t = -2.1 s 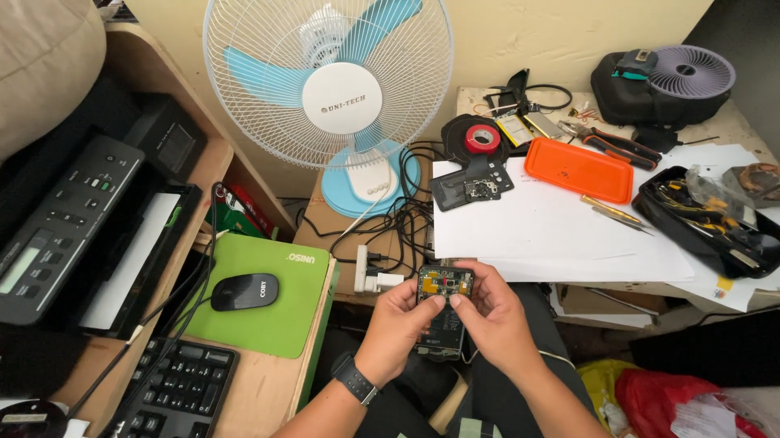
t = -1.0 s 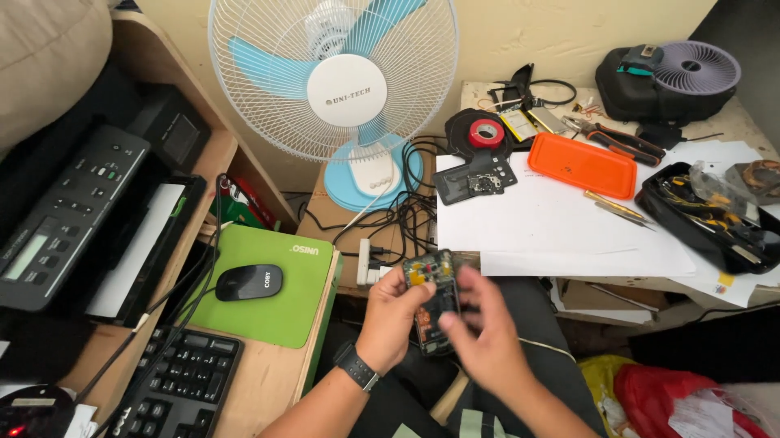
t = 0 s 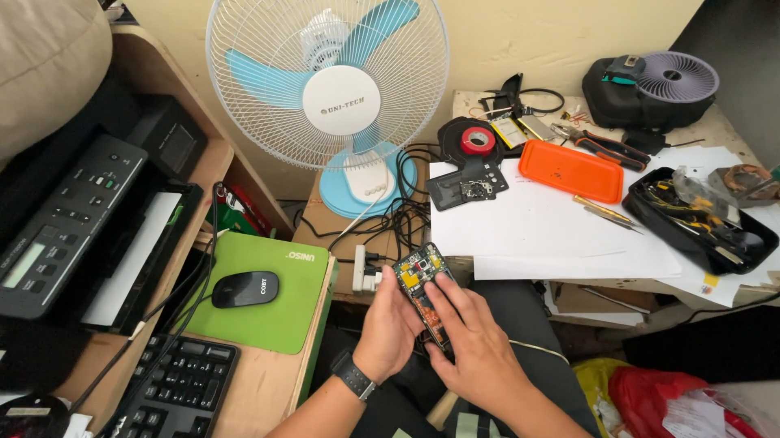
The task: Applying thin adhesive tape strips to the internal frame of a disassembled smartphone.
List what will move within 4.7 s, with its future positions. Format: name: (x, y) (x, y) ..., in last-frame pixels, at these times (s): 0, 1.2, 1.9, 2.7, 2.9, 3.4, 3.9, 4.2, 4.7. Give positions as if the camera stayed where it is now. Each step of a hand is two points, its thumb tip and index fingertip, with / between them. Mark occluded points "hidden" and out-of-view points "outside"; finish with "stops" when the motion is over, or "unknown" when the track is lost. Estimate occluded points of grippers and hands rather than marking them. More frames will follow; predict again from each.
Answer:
disassembled black smartphone: (433, 299) (430, 301) (491, 262) (528, 245) (531, 249) (534, 239) stops
left hand: (386, 268)/(431, 259) (386, 267)/(429, 265) (456, 296)/(443, 267) (500, 257)/(505, 250) (501, 263)/(505, 256) (517, 252)/(524, 230) (512, 261)/(515, 242) (510, 260)/(515, 236) (512, 253)/(524, 237)
right hand: (431, 345)/(428, 285) (425, 338)/(417, 285) (504, 285)/(479, 254) (540, 257)/(532, 250) (537, 267)/(530, 258) (544, 252)/(539, 245) (544, 257)/(534, 256) (545, 255)/(536, 253) (545, 253)/(538, 250)

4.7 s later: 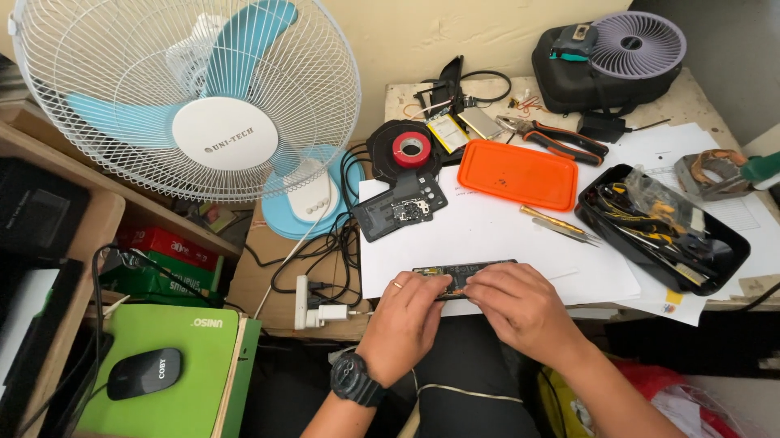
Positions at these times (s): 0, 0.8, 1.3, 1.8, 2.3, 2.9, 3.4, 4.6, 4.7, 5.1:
disassembled black smartphone: (464, 279) (461, 276) (459, 271) stops
left hand: (437, 299)/(448, 280) (433, 292)/(448, 271) (437, 276)/(450, 276) (435, 273)/(454, 271) (433, 270)/(455, 271) (432, 269)/(455, 270) (433, 266)/(453, 267) (437, 260)/(452, 260) stops
right hand: (475, 295)/(466, 293) (479, 287)/(469, 285) (480, 274)/(470, 276) (480, 269)/(466, 275) (480, 265)/(464, 272) (478, 264)/(464, 270) (478, 261)/(464, 267) stops

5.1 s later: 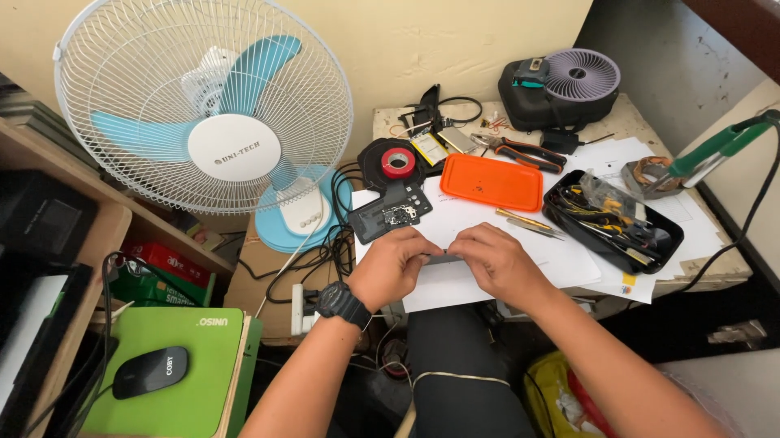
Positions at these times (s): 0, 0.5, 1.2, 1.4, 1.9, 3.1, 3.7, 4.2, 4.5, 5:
right hand: (462, 247)/(447, 254) (461, 247)/(444, 252) (462, 247)/(444, 251) (462, 247)/(444, 251) (462, 246)/(445, 251) (460, 246)/(448, 246) (469, 246)/(456, 242) stops

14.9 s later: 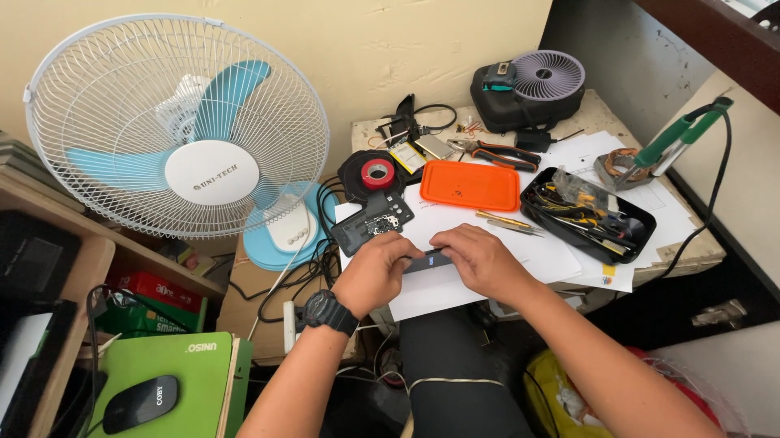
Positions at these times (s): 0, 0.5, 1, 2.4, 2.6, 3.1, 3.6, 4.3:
right hand: (446, 248)/(432, 245) (445, 247)/(432, 245) (445, 248)/(431, 244) (445, 248)/(431, 246) (449, 247)/(433, 245) (476, 223)/(436, 221) stops

